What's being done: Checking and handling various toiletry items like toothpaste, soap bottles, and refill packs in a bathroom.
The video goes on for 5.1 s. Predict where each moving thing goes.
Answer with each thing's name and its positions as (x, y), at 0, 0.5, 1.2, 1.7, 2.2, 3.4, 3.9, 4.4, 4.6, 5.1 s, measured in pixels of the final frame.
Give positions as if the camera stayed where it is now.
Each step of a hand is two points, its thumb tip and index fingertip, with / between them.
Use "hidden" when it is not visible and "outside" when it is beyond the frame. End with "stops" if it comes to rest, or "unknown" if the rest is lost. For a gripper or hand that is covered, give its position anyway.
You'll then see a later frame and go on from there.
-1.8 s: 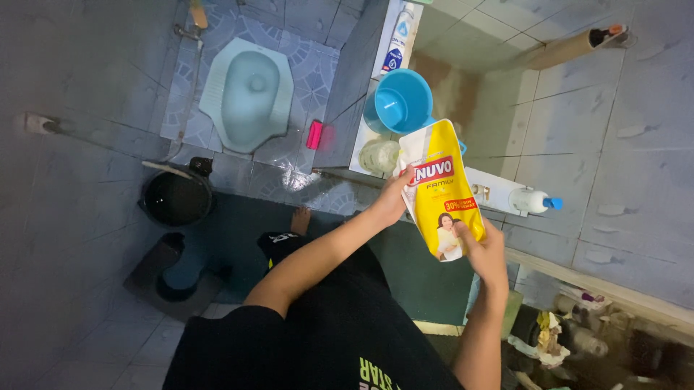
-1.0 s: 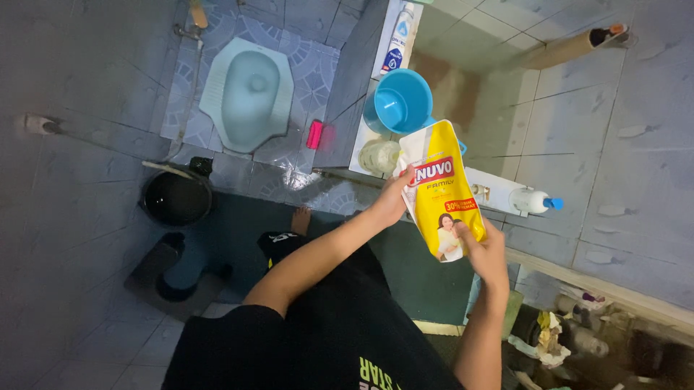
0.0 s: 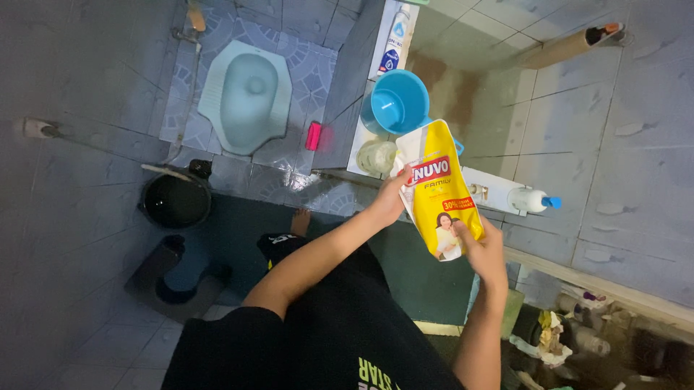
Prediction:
left hand: (408, 167)/(422, 168) (409, 168)/(423, 169) (410, 167)/(422, 168) (409, 166)/(419, 167) (408, 166)/(419, 169) (405, 168)/(418, 170) (419, 191)/(420, 169) (419, 187)/(422, 171) (417, 184)/(422, 171) (415, 179)/(421, 173)

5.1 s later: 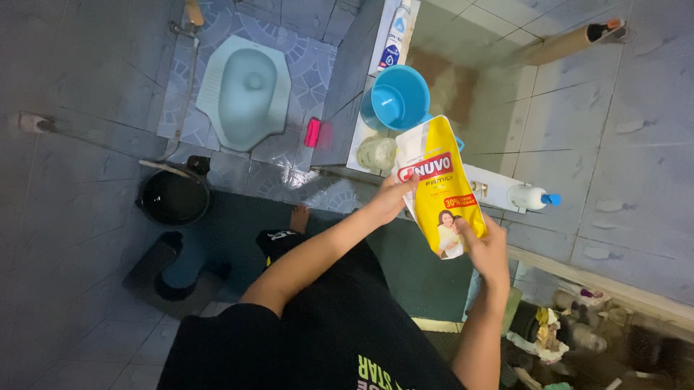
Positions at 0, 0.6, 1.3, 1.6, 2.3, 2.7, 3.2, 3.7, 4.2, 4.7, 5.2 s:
left hand: (417, 176)/(423, 169) (414, 176)/(424, 171) (413, 174)/(424, 170) (412, 173)/(424, 171) (411, 172)/(425, 170) (409, 170)/(425, 169) (406, 168)/(421, 169) (405, 167)/(420, 167) (404, 164)/(422, 164) (404, 163)/(422, 162) (409, 161)/(423, 160)

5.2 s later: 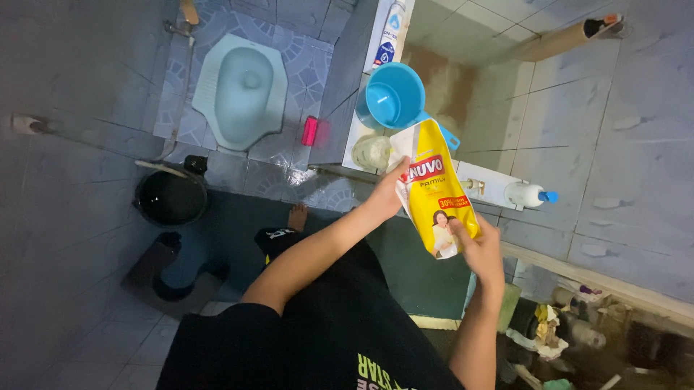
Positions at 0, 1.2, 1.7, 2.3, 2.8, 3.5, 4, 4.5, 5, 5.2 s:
left hand: (406, 158)/(420, 156) (403, 153)/(420, 154) (402, 152)/(422, 157) (401, 151)/(423, 155) (401, 150)/(423, 153) (398, 151)/(419, 153) (398, 150)/(418, 151) (401, 156)/(415, 153) (415, 178)/(419, 154) (415, 176)/(419, 154)

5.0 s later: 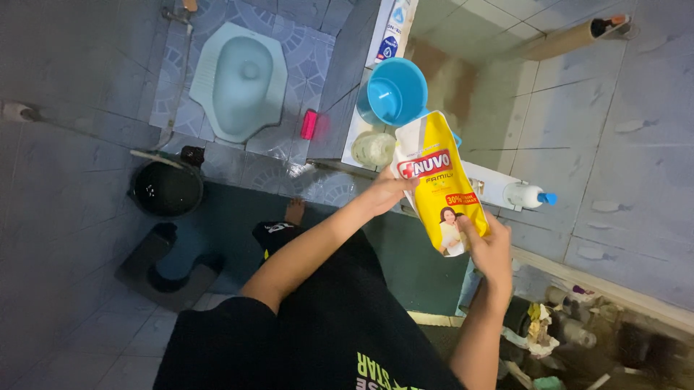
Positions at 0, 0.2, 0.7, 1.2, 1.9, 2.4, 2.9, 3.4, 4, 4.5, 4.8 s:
left hand: (417, 180)/(421, 156) (417, 178)/(421, 156) (417, 175)/(421, 155) (417, 174)/(421, 157) (413, 169)/(422, 160) (411, 166)/(422, 158) (409, 165)/(421, 160) (405, 161)/(422, 161) (403, 159)/(422, 160) (412, 160)/(423, 157) (413, 156)/(424, 155)

